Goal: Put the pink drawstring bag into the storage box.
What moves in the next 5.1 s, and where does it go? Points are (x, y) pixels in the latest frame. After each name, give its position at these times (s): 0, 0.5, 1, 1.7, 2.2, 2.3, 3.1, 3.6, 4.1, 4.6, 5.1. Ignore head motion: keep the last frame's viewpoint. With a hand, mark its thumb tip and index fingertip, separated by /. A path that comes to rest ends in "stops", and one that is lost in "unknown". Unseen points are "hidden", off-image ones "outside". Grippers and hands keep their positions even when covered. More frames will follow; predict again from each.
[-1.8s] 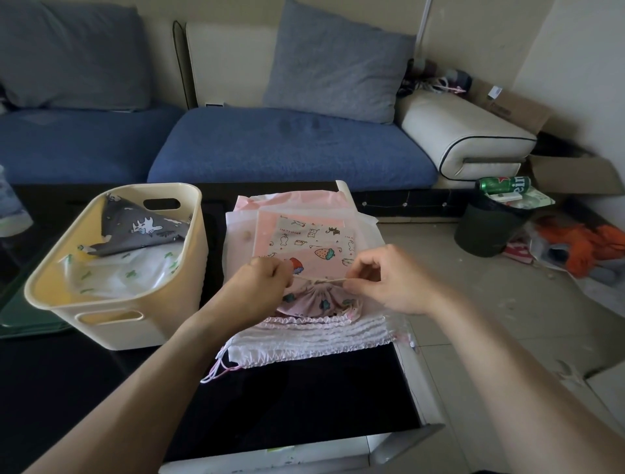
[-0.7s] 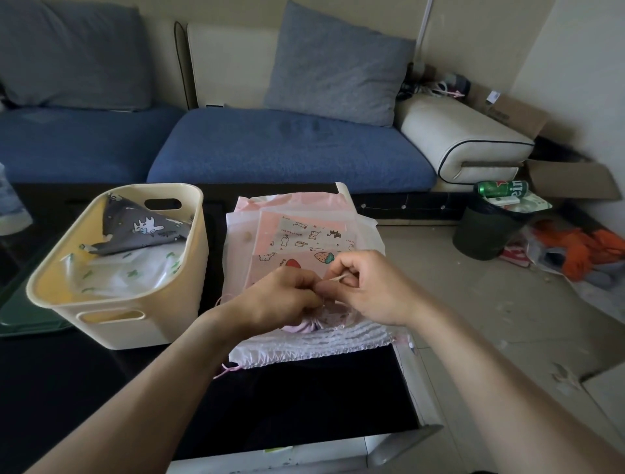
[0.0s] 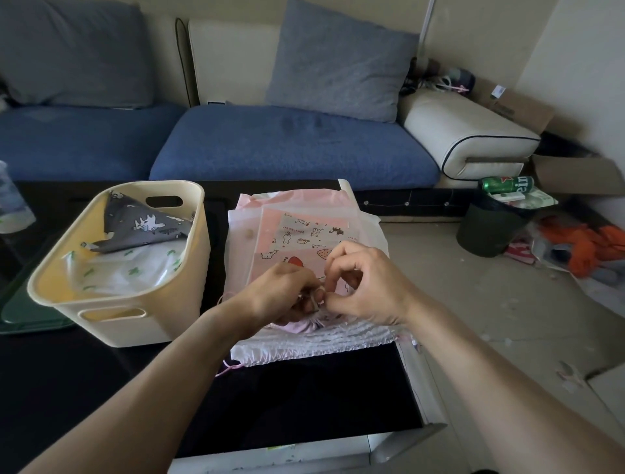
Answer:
pink cartoon-print drawstring bag: (308, 266) (329, 294) (320, 288) (310, 296) (310, 298) (309, 299) (309, 287) (312, 279) (314, 278) (332, 289) (320, 304)
left hand: (312, 285)/(311, 303) (316, 289)/(326, 289) (316, 277)/(311, 278) (321, 270)/(309, 267) (317, 269)/(308, 269) (320, 268)/(307, 269) (305, 252)/(298, 270) (301, 257)/(295, 274) (297, 263)/(294, 275) (345, 283)/(323, 302) (304, 272)/(283, 268)
right hand: (320, 302)/(327, 299) (326, 279)/(330, 284) (322, 298)/(327, 290) (314, 278)/(321, 278) (318, 283)/(320, 282) (317, 281)/(319, 281) (310, 283)/(319, 285) (313, 304)/(343, 320) (310, 316)/(344, 323) (339, 257)/(347, 285) (331, 292)/(340, 270)

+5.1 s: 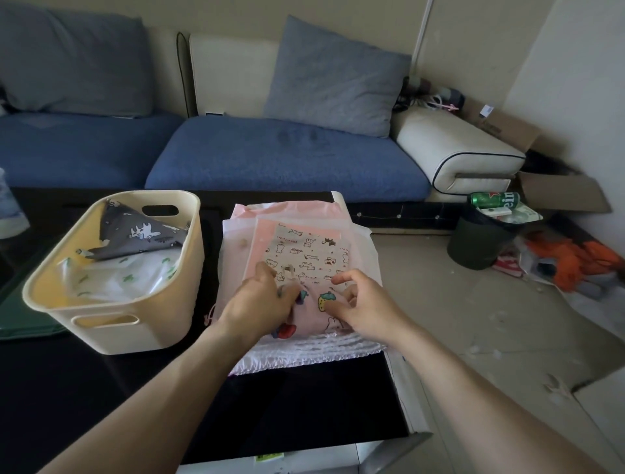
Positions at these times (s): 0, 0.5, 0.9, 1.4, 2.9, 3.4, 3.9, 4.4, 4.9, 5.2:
pink cartoon-print drawstring bag: (311, 313) (322, 292) (262, 236) (166, 191) (126, 211) (152, 247) (151, 249) (138, 244) stops
beige cat-print drawstring bag: (308, 257) (308, 257) (308, 257) (308, 257) (308, 257) (308, 257) (308, 257) (308, 257) (295, 277) (304, 276)
left hand: (296, 282)/(275, 278) (316, 287)/(308, 278) (235, 223)/(253, 240) (118, 199)/(92, 193) unknown
right hand: (321, 302)/(330, 280) (323, 257)/(331, 247) (280, 250)/(306, 242) (197, 222)/(221, 195) (137, 213)/(148, 199) (163, 259)/(158, 238) (156, 250)/(156, 245) (256, 249)/(255, 248) (308, 331)/(311, 314) (326, 324)/(335, 321)

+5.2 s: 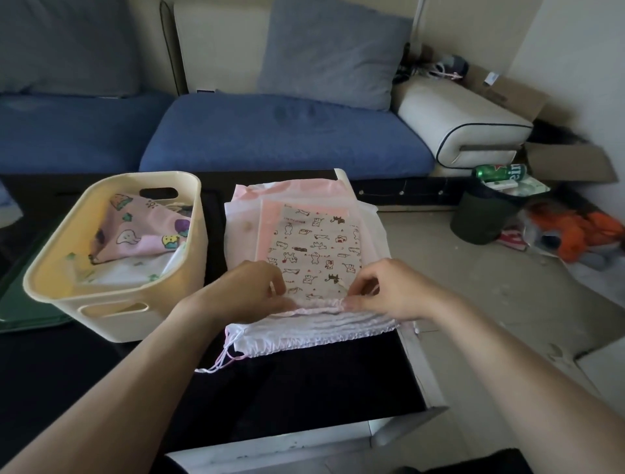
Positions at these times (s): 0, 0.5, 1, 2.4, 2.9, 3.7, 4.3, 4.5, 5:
beige cat-print drawstring bag: (314, 256) (315, 254) (325, 244) (338, 249) (330, 260) (336, 274) (321, 298) (326, 295) (321, 286)
left hand: (296, 300)/(282, 294) (279, 292)/(271, 290) (269, 234)/(272, 232) (264, 207)/(277, 225) (284, 223)/(277, 245) (315, 231)/(304, 252) (348, 236)/(352, 242) (330, 227)/(328, 271) (315, 239)/(319, 248)
right hand: (339, 305)/(348, 301) (354, 297)/(335, 288) (387, 229)/(387, 254) (424, 236)/(443, 246) (414, 231)/(425, 243) (347, 303)/(382, 314) (322, 267)/(311, 266) (326, 244)/(321, 275) (329, 251)/(323, 279)

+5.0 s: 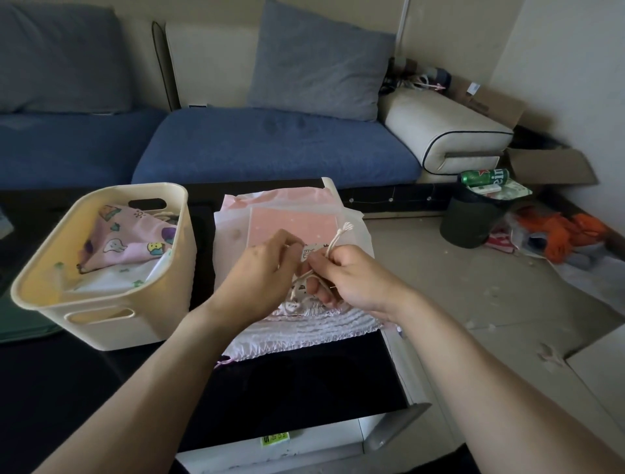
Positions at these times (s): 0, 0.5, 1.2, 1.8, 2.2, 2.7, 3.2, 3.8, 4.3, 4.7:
beige cat-print drawstring bag: (305, 288) (305, 294) (306, 279) (304, 269) (309, 278) (311, 278) (307, 278) (315, 276) stops
left hand: (295, 243)/(301, 252) (309, 256)/(315, 273) (311, 283)/(307, 275) (330, 293)/(319, 312) (306, 263)/(303, 278) (306, 258)/(316, 276) (305, 257)/(312, 281) (303, 259)/(308, 288) (290, 259)/(280, 276) (322, 289)/(309, 290)
right hand: (310, 254)/(304, 281) (313, 251)/(306, 274) (321, 250)/(313, 272) (310, 257)/(315, 263) (303, 279)/(309, 266) (310, 272)/(312, 259) (304, 281)/(313, 269) (342, 240)/(340, 258) (382, 232)/(392, 242) (351, 247)/(342, 251)

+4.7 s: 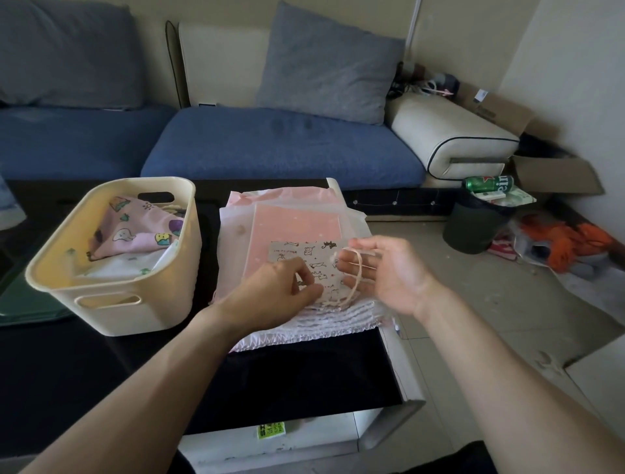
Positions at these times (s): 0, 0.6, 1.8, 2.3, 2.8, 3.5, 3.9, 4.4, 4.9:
beige cat-print drawstring bag: (316, 271) (316, 269) (314, 275) (324, 280) (322, 280) (316, 274) (318, 278) (326, 280) (317, 272)
left hand: (322, 285)/(310, 285) (313, 276)/(317, 289) (301, 249)/(300, 268) (312, 249)/(319, 261) (317, 264)/(322, 282) (313, 268)/(313, 287) (323, 267)/(317, 287) (328, 274)/(338, 287) (321, 280)/(319, 280)
right hand: (352, 245)/(343, 249) (330, 297)/(332, 278) (317, 283)/(317, 293) (333, 250)/(344, 273) (323, 262)/(329, 270) (318, 282)/(323, 275) (324, 280)/(331, 277) (329, 268)/(336, 264) (319, 287)/(325, 278)

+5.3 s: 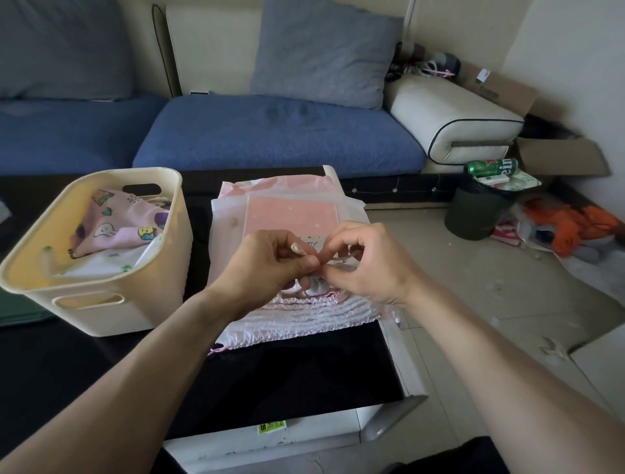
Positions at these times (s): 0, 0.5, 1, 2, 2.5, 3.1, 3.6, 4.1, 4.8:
beige cat-print drawstring bag: (316, 272) (315, 272) (307, 273) (301, 266) (308, 265) (321, 263) (300, 276) (329, 265) (250, 234)
left hand: (313, 261)/(310, 263) (315, 254)/(313, 253) (309, 249)/(307, 254) (298, 238)/(296, 260) (287, 240)/(284, 261) (326, 259)/(313, 289) (279, 246)/(264, 251) (330, 281)/(325, 244) (237, 205)/(253, 215)
right hand: (321, 272)/(319, 265) (310, 266)/(317, 266) (313, 266)/(317, 261) (310, 270)/(323, 278) (297, 296)/(330, 315) (336, 230)/(338, 260) (325, 285)/(334, 235) (330, 244)/(337, 250) (270, 243)/(280, 222)

